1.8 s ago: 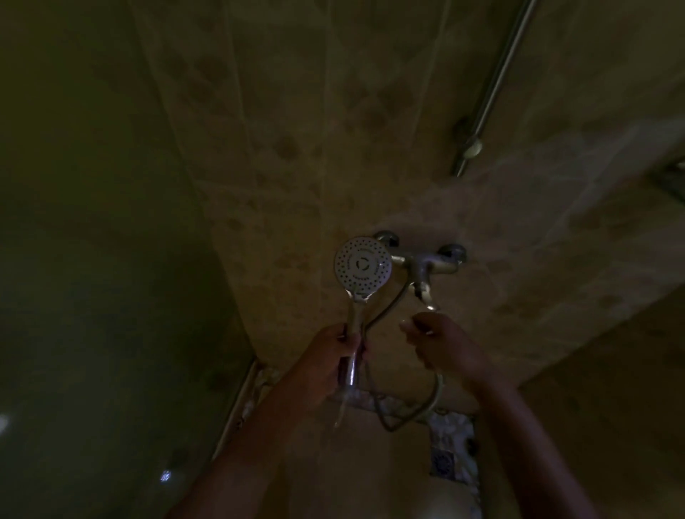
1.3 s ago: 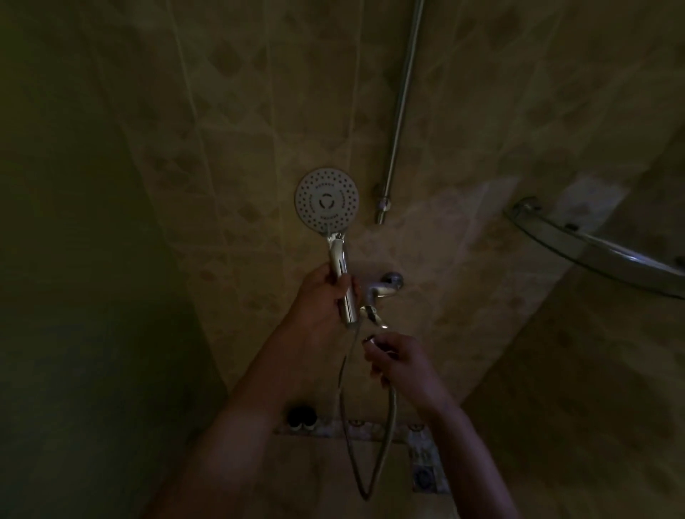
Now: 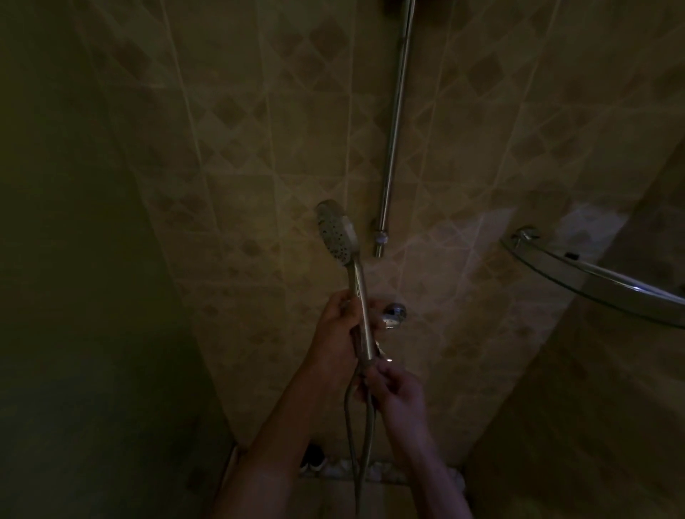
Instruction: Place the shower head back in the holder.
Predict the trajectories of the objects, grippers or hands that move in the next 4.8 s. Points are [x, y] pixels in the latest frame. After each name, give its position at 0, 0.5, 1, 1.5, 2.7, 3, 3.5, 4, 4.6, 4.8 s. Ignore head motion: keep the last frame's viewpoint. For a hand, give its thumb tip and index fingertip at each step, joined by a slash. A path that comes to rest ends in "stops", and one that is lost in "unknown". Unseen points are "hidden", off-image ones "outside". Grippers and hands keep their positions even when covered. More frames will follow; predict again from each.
chrome handheld shower head: [354, 268] [368, 270] [378, 270] [363, 275] [365, 289] [350, 297] [359, 300] [360, 300] [348, 304] [347, 305]
flexible metal shower hose: [359, 498] [385, 496] [361, 491] [373, 501] outside outside outside outside outside outside
left hand: [359, 301]/[366, 302] [373, 304]/[381, 299] [384, 299]/[383, 302] [382, 297]/[388, 303] [367, 319]/[377, 318] [354, 308]/[364, 313] [364, 325]/[372, 316] [383, 335]/[380, 324] [366, 309]/[379, 315] [374, 325]/[375, 320]
right hand: [365, 371]/[359, 374] [380, 366]/[372, 380] [379, 368]/[370, 376] [377, 372]/[363, 384] [375, 390]/[361, 400] [380, 393]/[367, 405] [380, 396]/[367, 415] [377, 400]/[363, 402] [380, 398]/[368, 408] [378, 400]/[367, 409]

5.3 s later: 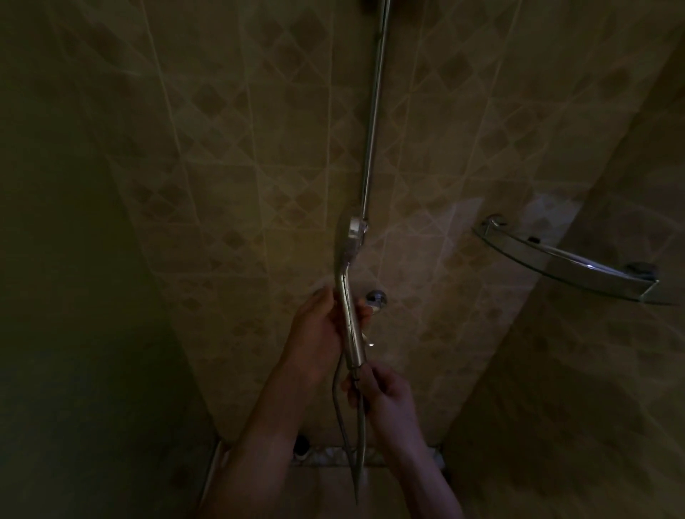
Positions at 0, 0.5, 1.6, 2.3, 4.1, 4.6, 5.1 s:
chrome handheld shower head: [344, 280] [371, 276] [345, 279] [361, 275] [350, 289] [395, 316] [408, 307]
flexible metal shower hose: [358, 498] [346, 497] [352, 490] [365, 475] [352, 377] [357, 380] [357, 385]
left hand: [337, 287]/[351, 292] [357, 287]/[378, 293] [367, 305]/[368, 302] [370, 304]/[377, 302] [366, 304]/[369, 301] [398, 318]/[402, 306] [398, 314]/[400, 313]
right hand: [360, 364]/[347, 385] [377, 359]/[358, 381] [374, 363]/[365, 379] [370, 363]/[360, 375] [370, 369]/[366, 381] [384, 370]/[377, 378] [404, 322]/[385, 328]

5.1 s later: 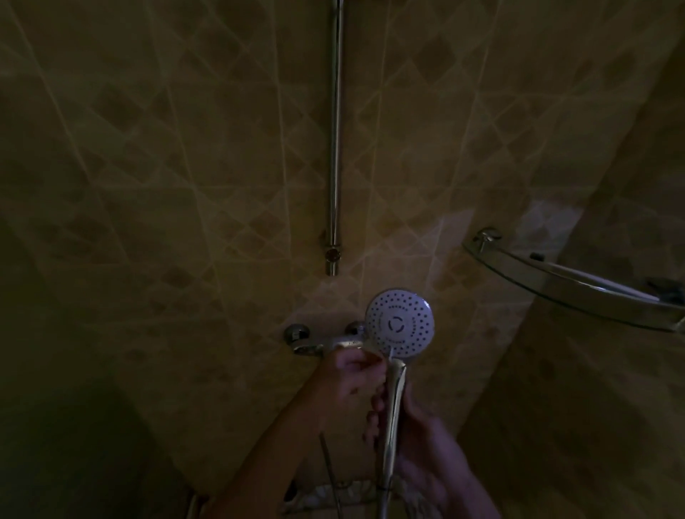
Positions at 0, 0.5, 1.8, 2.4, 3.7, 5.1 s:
chrome handheld shower head: [397, 366] [428, 374] [464, 414] [481, 417] stops
flexible metal shower hose: [335, 492] outside outside outside outside outside
left hand: [385, 371]/[387, 370] [342, 347]/[348, 369] [342, 350]/[349, 378] [341, 355]/[344, 377] [344, 357]/[343, 374] [340, 358]/[343, 383]
right hand: [393, 392]/[369, 394] [412, 394]/[405, 392] [467, 412]/[450, 422] [485, 412]/[461, 420] [490, 413]/[463, 417] [492, 410]/[463, 416]

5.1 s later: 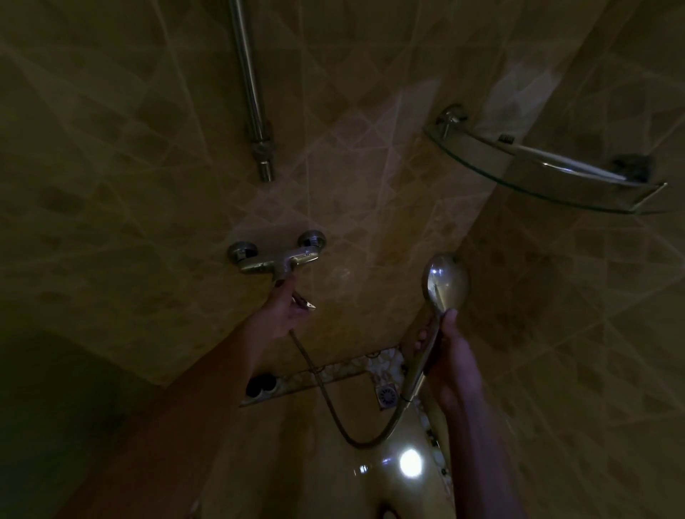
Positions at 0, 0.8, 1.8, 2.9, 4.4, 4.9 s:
chrome handheld shower head: [440, 314] [445, 313] [446, 312] [444, 329] [443, 319] [443, 319]
flexible metal shower hose: [358, 444] [362, 444] [360, 448] [357, 460] [359, 449] [363, 452]
right hand: [448, 308]/[420, 316] [454, 305]/[427, 314] [454, 306]/[430, 312] [452, 320]/[428, 332] [451, 312]/[426, 325] [451, 313]/[429, 324]

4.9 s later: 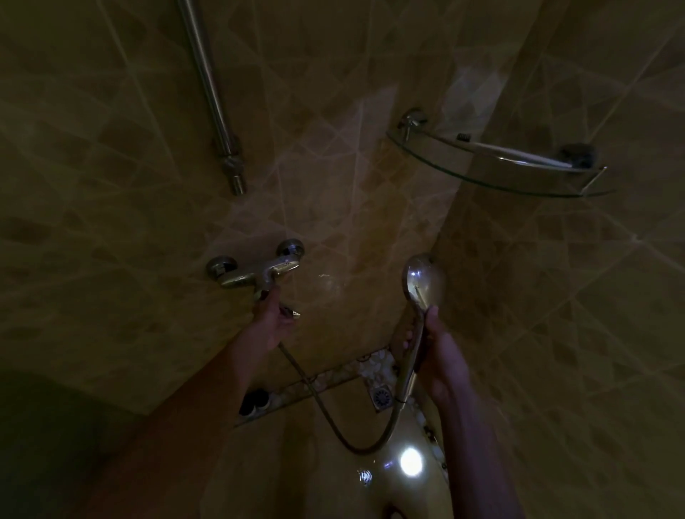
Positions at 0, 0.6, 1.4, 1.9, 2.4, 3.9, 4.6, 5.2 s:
chrome handheld shower head: [422, 312] [435, 318] [439, 320] [437, 308] [429, 300] [419, 253] outside hidden
flexible metal shower hose: [356, 452] [365, 458] [363, 456] [381, 457] [381, 441] [351, 487] [343, 152] outside
left hand: [281, 282]/[290, 305] [281, 283]/[288, 311] [282, 285]/[287, 305] [278, 288]/[283, 299] [272, 271]/[286, 287] [179, 225]/[184, 231] outside outside
right hand: [429, 306]/[409, 319] [442, 312]/[420, 323] [445, 313]/[422, 327] [446, 299]/[422, 318] [437, 292]/[413, 309] [400, 263]/[397, 257] outside unknown

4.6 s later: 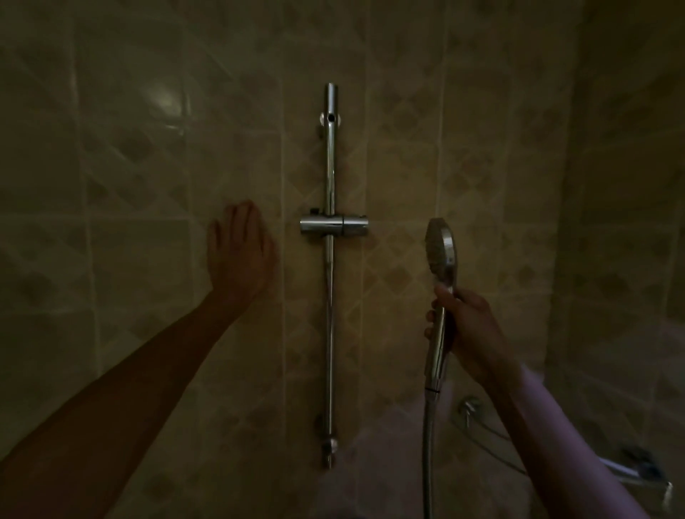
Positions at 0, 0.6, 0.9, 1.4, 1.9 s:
chrome handheld shower head: [444, 289] [410, 163] [388, 132] [360, 127] [367, 134]
flexible metal shower hose: [428, 471] [400, 325] [372, 305] [363, 304] [366, 309]
right hand: [435, 284]/[430, 292] [407, 161]/[399, 165] [386, 142]/[379, 133] [359, 130]/[348, 134] [364, 140]/[357, 144]

